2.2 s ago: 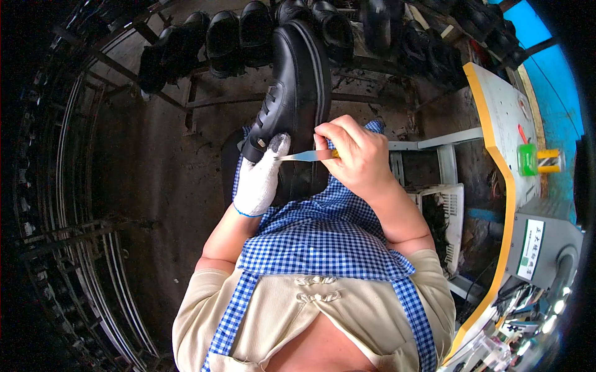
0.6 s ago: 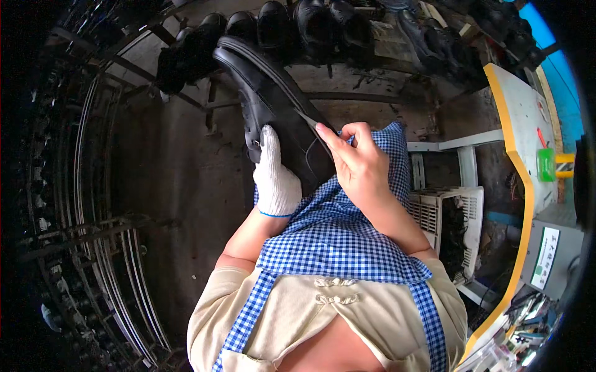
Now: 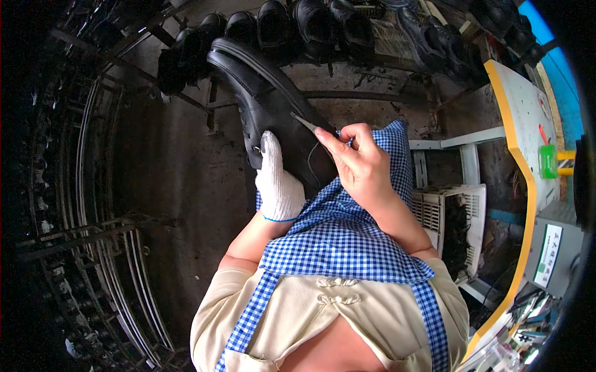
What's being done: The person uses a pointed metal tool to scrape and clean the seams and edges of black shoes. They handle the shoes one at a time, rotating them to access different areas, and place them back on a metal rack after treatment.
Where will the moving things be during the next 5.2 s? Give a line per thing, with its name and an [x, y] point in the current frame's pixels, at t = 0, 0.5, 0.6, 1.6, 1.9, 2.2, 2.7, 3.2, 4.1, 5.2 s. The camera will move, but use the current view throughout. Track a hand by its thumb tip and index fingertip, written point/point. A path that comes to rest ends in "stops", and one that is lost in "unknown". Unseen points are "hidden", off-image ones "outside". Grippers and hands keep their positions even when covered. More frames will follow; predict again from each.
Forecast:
pointed metal tool with yellow handle: [312, 127] [313, 129] [315, 126] [315, 129] [309, 139] [307, 138] [322, 139] [330, 155] [412, 89] [365, 66]
black leather shoe: [275, 110] [280, 110] [280, 109] [292, 107] [286, 98] [292, 101] [308, 111] [310, 114] [344, 108] outside
left hand: [266, 135]/[283, 119] [267, 134]/[288, 119] [268, 135]/[290, 120] [288, 137]/[290, 120] [300, 156]/[291, 132] [300, 167]/[295, 136] [306, 155]/[304, 125] [300, 134]/[313, 122] [326, 163]/[329, 143] [260, 8]/outside
right hand: [335, 151]/[318, 131] [336, 154]/[319, 132] [336, 152]/[320, 129] [325, 134]/[322, 115] [323, 130]/[323, 120] [328, 131]/[325, 116] [332, 131]/[339, 120] [338, 153]/[345, 141] [368, 110]/[381, 79] [387, 33]/[337, 48]

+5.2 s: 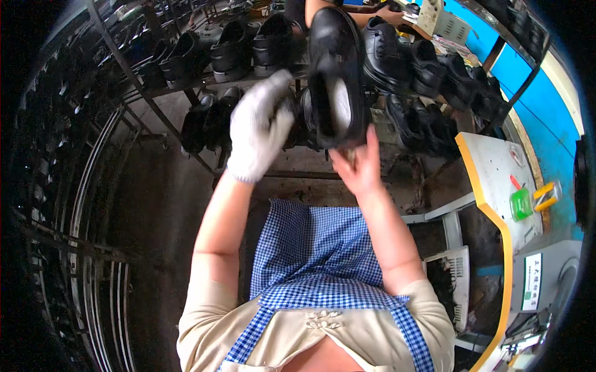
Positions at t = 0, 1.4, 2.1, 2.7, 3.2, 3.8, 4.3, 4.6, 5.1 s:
pointed metal tool with yellow handle: [352, 154] [325, 185] [311, 191] [307, 191] [305, 174] [343, 186] hidden hidden hidden
black leather shoe: [273, 45] [288, 187] [274, 186] [270, 187] [271, 197] [292, 194] [279, 188] [294, 186] [296, 203]
left hand: [284, 108]/[287, 77] [299, 212]/[294, 193] [296, 202]/[286, 185] [294, 201]/[286, 188] [303, 210]/[295, 194] [301, 212]/[300, 194] [321, 233]/[320, 225] [318, 255]/[321, 231] [280, 196]/[255, 164]
right hand: [370, 128]/[332, 140] [336, 205]/[331, 185] [323, 216]/[315, 196] [320, 217]/[312, 197] [314, 202]/[309, 180] [325, 198]/[326, 178] [334, 206]/[330, 191] [350, 212]/[328, 201] [328, 218]/[313, 217]

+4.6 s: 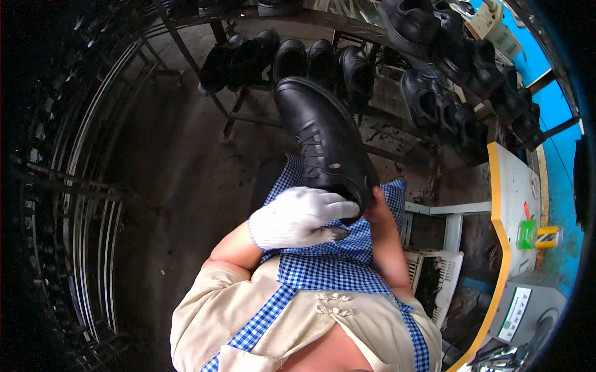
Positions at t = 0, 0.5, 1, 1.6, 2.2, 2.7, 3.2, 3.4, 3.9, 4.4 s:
pointed metal tool with yellow handle: hidden hidden hidden hidden [363, 74] [370, 133] [346, 165] [350, 172] [368, 133] [343, 147]
black leather shoe: [326, 147] [327, 166] [328, 177] [348, 85] [361, 29] stops
black leather shoe: [279, 7] [279, 7] [279, 7] [279, 7] [270, 19] [331, 174] [328, 161] [322, 157] [329, 158] [299, 137]
left hand: [339, 229]/[347, 203] [315, 156]/[290, 112] [333, 175]/[318, 123] [295, 4]/outside [251, 50]/[249, 37] [307, 153]/[324, 152] [329, 174]/[336, 157] [325, 173]/[332, 158] [300, 146]/[321, 136] [319, 161]/[316, 141]
right hand: [373, 187]/[350, 170] [347, 189]/[330, 183] [340, 187]/[333, 184] [365, 141]/[345, 142] [352, 77]/[332, 77] [359, 144]/[344, 136] [359, 170]/[356, 155] [353, 160]/[358, 154] [367, 156]/[370, 139] [351, 180]/[348, 155]

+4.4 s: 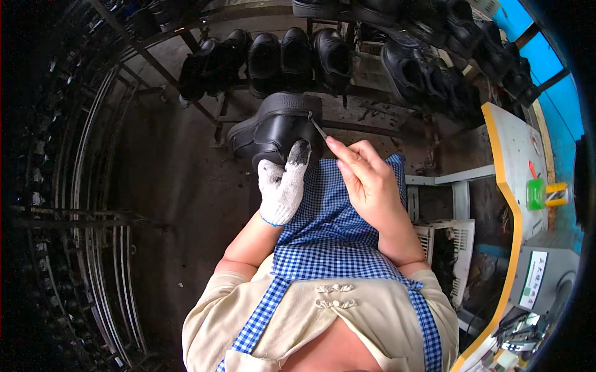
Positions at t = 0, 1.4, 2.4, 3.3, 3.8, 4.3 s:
pointed metal tool with yellow handle: [322, 133] [338, 130] [356, 126] [357, 151] [357, 162] [350, 155]
black leather shoe: [277, 130] [288, 145] [300, 143] [308, 158] [301, 162] [307, 184]
left hand: [301, 151]/[295, 132] [317, 163]/[315, 146] [340, 184]/[340, 173] [260, 136]/[244, 112] [305, 157]/[278, 119] [327, 176]/[302, 124]
right hand: [337, 165]/[329, 140] [336, 144]/[338, 119] [354, 149]/[347, 129] [378, 183]/[348, 166] [349, 174]/[342, 167] [363, 172]/[356, 155]

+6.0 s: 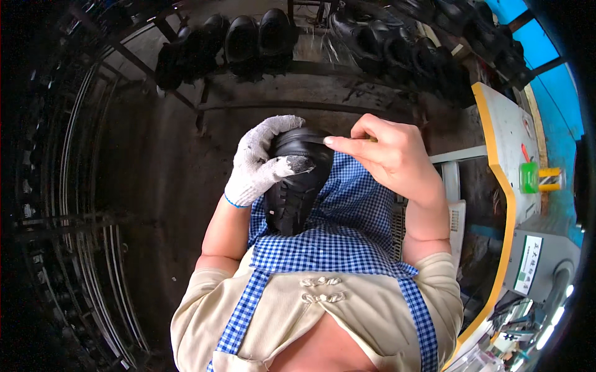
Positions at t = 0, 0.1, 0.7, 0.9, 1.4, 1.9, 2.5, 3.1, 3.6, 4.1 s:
pointed metal tool with yellow handle: [340, 141] [338, 137] [337, 173] [336, 182] [293, 175] [310, 158] [327, 143] [299, 137] [292, 130] [312, 134]
black leather shoe: [298, 179] [298, 179] [255, 152] [254, 153] [266, 154] [277, 155] [291, 116] [274, 119] [266, 126] [278, 128]
left hand: [303, 165]/[296, 126] [303, 166]/[295, 125] [182, 114]/[213, 95] unknown
right hand: [354, 149]/[335, 139] [354, 148]/[335, 137] [319, 207]/[318, 152] [315, 211]/[317, 158] [295, 169]/[281, 155] [305, 174]/[288, 154] [303, 161]/[315, 131] [319, 158]/[307, 139] [314, 152]/[298, 132] [311, 150]/[313, 124]

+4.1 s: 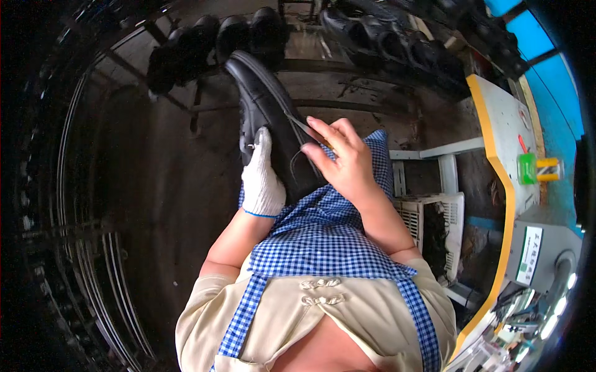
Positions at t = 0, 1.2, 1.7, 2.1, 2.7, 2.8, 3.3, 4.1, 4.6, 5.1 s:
pointed metal tool with yellow handle: [309, 131] [335, 140] [350, 134] [378, 145] [373, 185] [373, 189] [357, 194] [345, 192] [364, 189] [341, 192]
black leather shoe: [275, 126] [313, 122] [323, 130] [356, 132] [348, 163] [349, 167] [347, 165] [338, 176] [341, 189] [322, 178]
left hand: [268, 132]/[282, 123] [295, 162]/[304, 130] [305, 164]/[315, 133] [342, 162]/[346, 140] [326, 190]/[340, 166] [326, 193]/[340, 168] [322, 196]/[335, 173] [313, 206]/[329, 185] [325, 187]/[339, 182] [309, 183]/[329, 180]
right hand: [308, 147]/[310, 121] [340, 152]/[350, 142] [346, 147]/[358, 140] [371, 160]/[385, 153] [366, 196]/[380, 191] [365, 198]/[379, 194] [358, 204]/[368, 200] [347, 205]/[359, 197] [367, 209]/[371, 195] [349, 214]/[349, 200]

